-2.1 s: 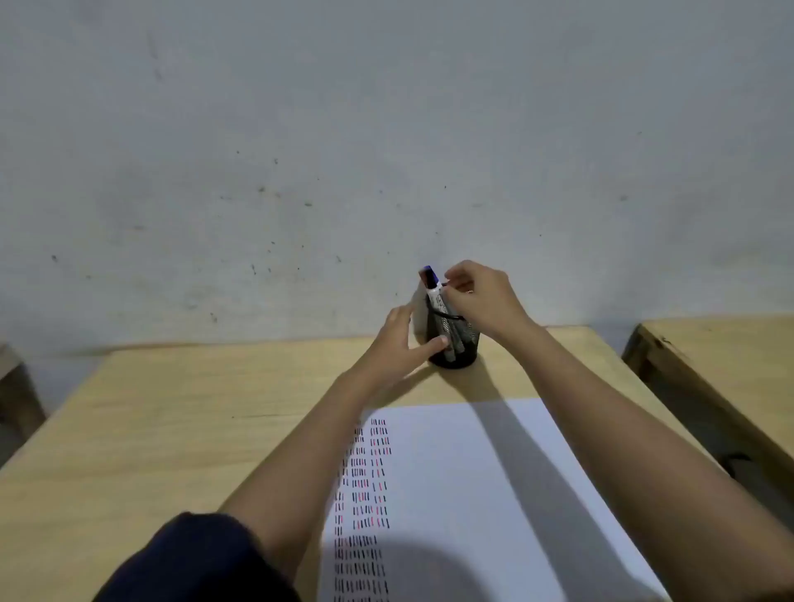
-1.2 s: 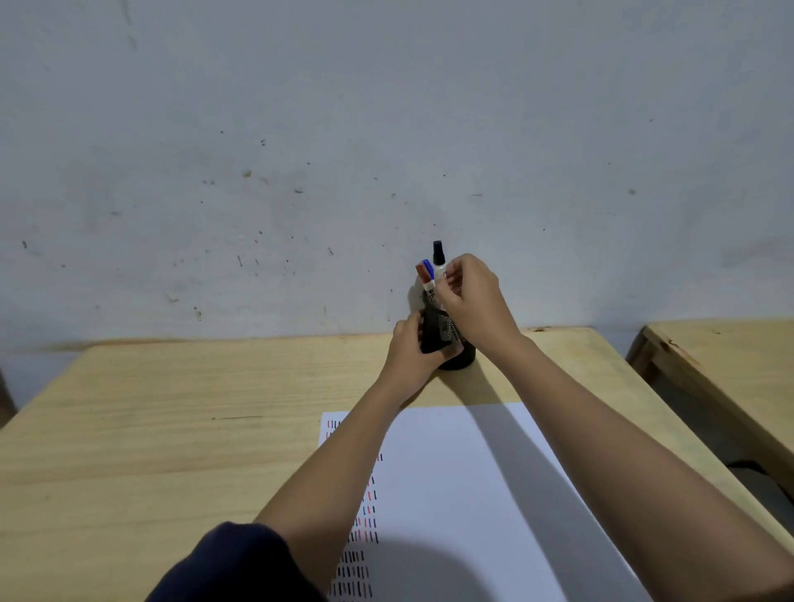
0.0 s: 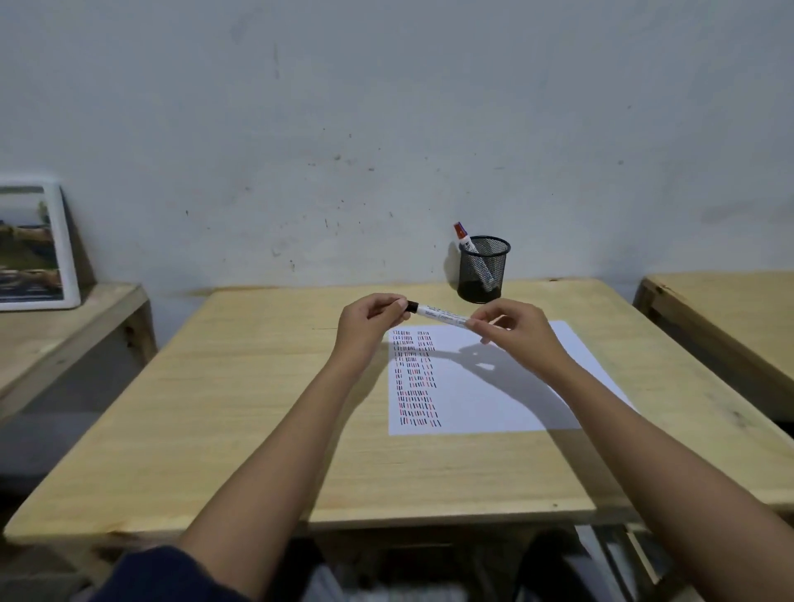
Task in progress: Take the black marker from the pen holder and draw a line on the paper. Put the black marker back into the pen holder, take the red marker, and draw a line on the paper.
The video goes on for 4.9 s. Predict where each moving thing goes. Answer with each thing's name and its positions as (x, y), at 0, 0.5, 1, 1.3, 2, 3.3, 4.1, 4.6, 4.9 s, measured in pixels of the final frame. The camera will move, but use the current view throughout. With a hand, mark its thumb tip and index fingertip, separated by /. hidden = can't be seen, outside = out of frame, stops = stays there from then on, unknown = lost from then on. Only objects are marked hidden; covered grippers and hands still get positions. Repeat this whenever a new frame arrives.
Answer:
black marker: (444, 317) (436, 300) (449, 274) (458, 286) (473, 302) (463, 313) (479, 314) (480, 313) (473, 307)
black marker cap: (408, 305) (394, 301) (374, 288) (374, 296) (374, 317) (374, 317) (402, 313) (429, 319) (425, 313)
left hand: (402, 305)/(405, 301) (386, 297)/(395, 302) (368, 285)/(377, 293) (369, 310)/(368, 323) (397, 339)/(387, 325) (409, 361)/(398, 337) (400, 306)/(402, 310) (432, 312)/(433, 315) (431, 306)/(430, 307)
right hand: (468, 323)/(471, 323) (445, 289)/(439, 293) (452, 266)/(445, 267) (448, 283)/(448, 280) (446, 309)/(454, 307) (436, 329)/(450, 325) (451, 312)/(454, 311) (449, 313)/(453, 310) (443, 308)/(447, 304)

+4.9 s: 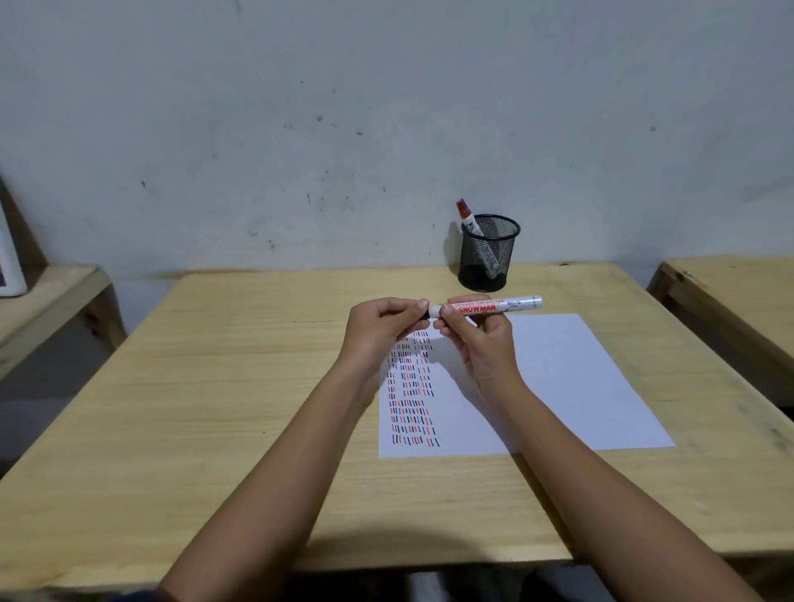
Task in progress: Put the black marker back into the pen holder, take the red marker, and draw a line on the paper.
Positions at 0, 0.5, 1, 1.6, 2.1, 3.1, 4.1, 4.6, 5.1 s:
black marker: (479, 307) (460, 300) (502, 220) (497, 218) (484, 236) stops
red marker: (478, 237) (478, 237) (478, 237) (478, 237) (478, 237) (479, 234) (501, 255) (476, 280) (438, 277)
black marker cap: (423, 313) (410, 278) (490, 167) (503, 187) (477, 208) (486, 213) stops
red marker cap: (463, 209) (463, 209) (463, 209) (463, 209) (463, 209) (468, 206) (493, 236) (420, 267) (397, 281)
left hand: (429, 305)/(428, 305) (412, 268)/(403, 261) (464, 185)/(463, 191) (490, 263)/(480, 237) (488, 259)/(476, 239) (489, 260)/(478, 239) (496, 225)/(496, 226) (413, 257)/(420, 258) (392, 280)/(395, 274)
right hand: (443, 308)/(449, 304) (486, 314)/(481, 299) (493, 231)/(499, 220) (488, 230)/(494, 222) (487, 209)/(478, 221) (478, 221)/(474, 219) (496, 253)/(497, 249) (494, 290)/(498, 283) (438, 266)/(435, 274)

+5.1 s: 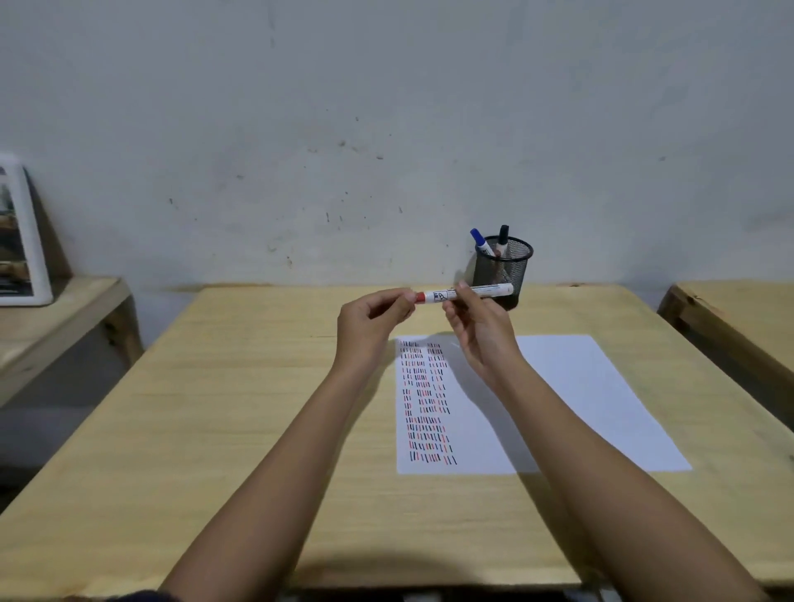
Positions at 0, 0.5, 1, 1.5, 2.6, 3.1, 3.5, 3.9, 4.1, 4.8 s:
red marker: (457, 294) (430, 292) (472, 291) (481, 297) (488, 330) (486, 330) (505, 331) (511, 333) (512, 322) (506, 318)
red marker cap: (417, 298) (387, 305) (375, 317) (365, 327) (375, 333) (375, 333) (375, 333) (400, 326) (414, 323) (449, 326)
left hand: (412, 296)/(415, 291) (382, 307)/(385, 302) (367, 326)/(368, 334) (376, 336)/(364, 323) (420, 399)/(403, 355) (419, 399)/(403, 355) (388, 342)/(369, 304) (387, 329)/(391, 334) (406, 321)/(412, 320) (439, 326)/(448, 324)
right hand: (457, 284)/(454, 292) (427, 285)/(419, 289) (464, 285)/(460, 287) (457, 305)/(459, 301) (453, 342)/(466, 342) (452, 343)/(464, 345) (465, 332)/(474, 330) (469, 332)/(480, 329) (478, 314)/(476, 315) (471, 311)/(471, 313)

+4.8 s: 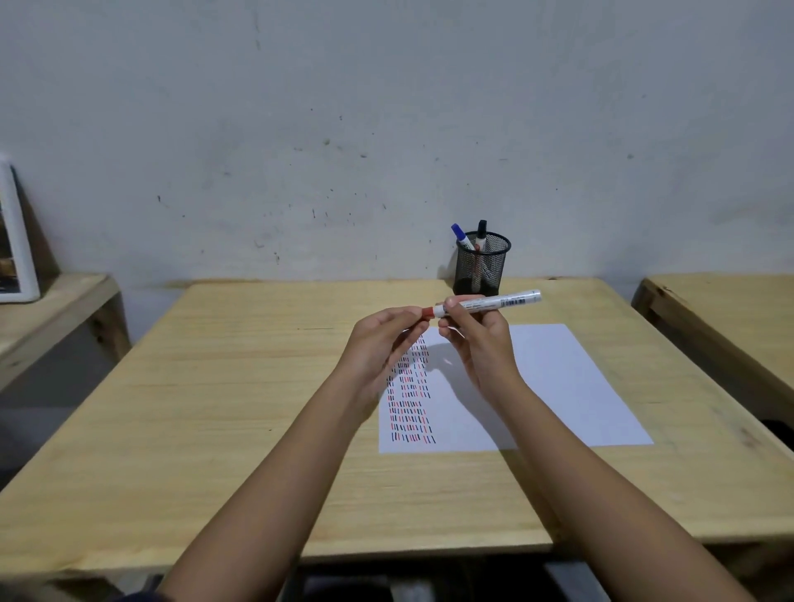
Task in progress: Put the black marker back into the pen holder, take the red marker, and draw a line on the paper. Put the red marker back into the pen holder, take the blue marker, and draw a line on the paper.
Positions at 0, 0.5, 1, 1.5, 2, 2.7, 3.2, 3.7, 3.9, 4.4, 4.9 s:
red marker: (479, 305) (472, 297) (450, 299) (528, 210) (489, 239) (471, 248) stops
blue marker: (474, 254) (474, 254) (474, 254) (474, 254) (474, 254) (474, 254) (476, 247) (513, 199) (527, 178) (490, 247) (464, 263)
red marker cap: (426, 313) (420, 302) (427, 266) (542, 171) (492, 208) (458, 224) stops
blue marker cap: (458, 232) (458, 232) (458, 232) (458, 232) (458, 232) (458, 232) (469, 224) (522, 167) (530, 151) (465, 236) (411, 266)
left hand: (417, 314)/(426, 313) (416, 301)/(421, 298) (425, 257)/(428, 250) (455, 257)/(448, 249) (489, 278)/(473, 255) (485, 279)/(474, 253) (484, 279)/(472, 254) (482, 274)/(472, 264) (474, 244)/(467, 240) (479, 237)/(480, 234) (407, 265)/(411, 261)
right hand: (447, 300)/(447, 301) (451, 292)/(450, 291) (449, 315)/(448, 301) (514, 220)/(521, 208) (486, 246)/(485, 233) (478, 248)/(467, 239) (489, 246)/(472, 236) (515, 191)/(516, 179) (523, 176)/(523, 160) (483, 253)/(476, 243) (475, 263)/(481, 257)

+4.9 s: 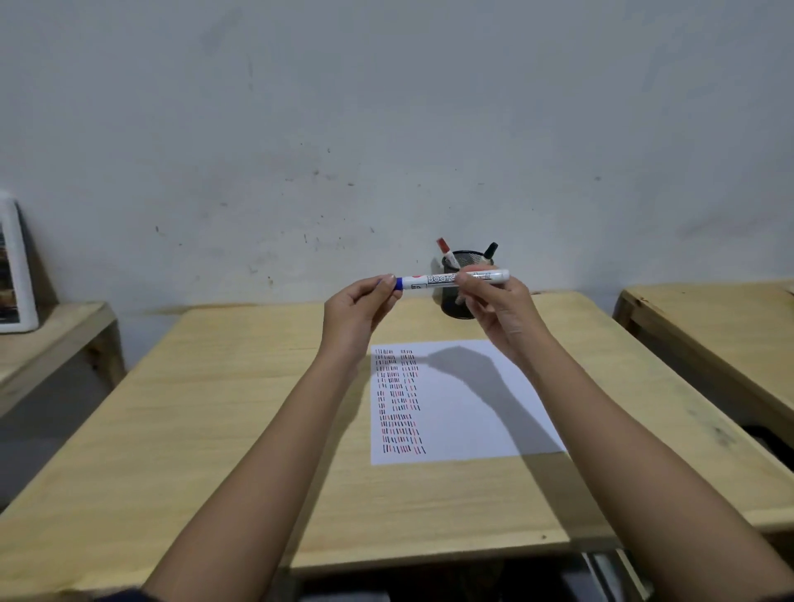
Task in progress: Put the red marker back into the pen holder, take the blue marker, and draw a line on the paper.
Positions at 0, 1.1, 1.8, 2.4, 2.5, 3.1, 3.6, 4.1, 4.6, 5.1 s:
blue marker: (447, 279) (472, 306) (460, 335) (454, 336) (455, 335) (481, 322) (482, 291) (475, 288) (464, 265) (480, 277)
blue marker cap: (397, 284) (361, 339) (362, 343) (362, 343) (362, 343) (362, 343) (404, 303) (424, 300) (413, 261) (463, 250)
left hand: (393, 283)/(396, 279) (365, 339)/(357, 346) (376, 386)/(352, 353) (376, 386)/(352, 352) (376, 385)/(352, 353) (379, 341)/(369, 320) (396, 299)/(398, 298) (418, 293)/(420, 292) (415, 253)/(414, 249) (468, 232)/(469, 229)
right hand: (456, 279)/(461, 274) (437, 308)/(449, 303) (432, 347)/(442, 348) (427, 349)/(436, 349) (428, 349)/(437, 348) (445, 320)/(453, 321) (441, 285)/(446, 289) (431, 286)/(441, 288) (475, 269)/(474, 258) (462, 272)/(460, 267)

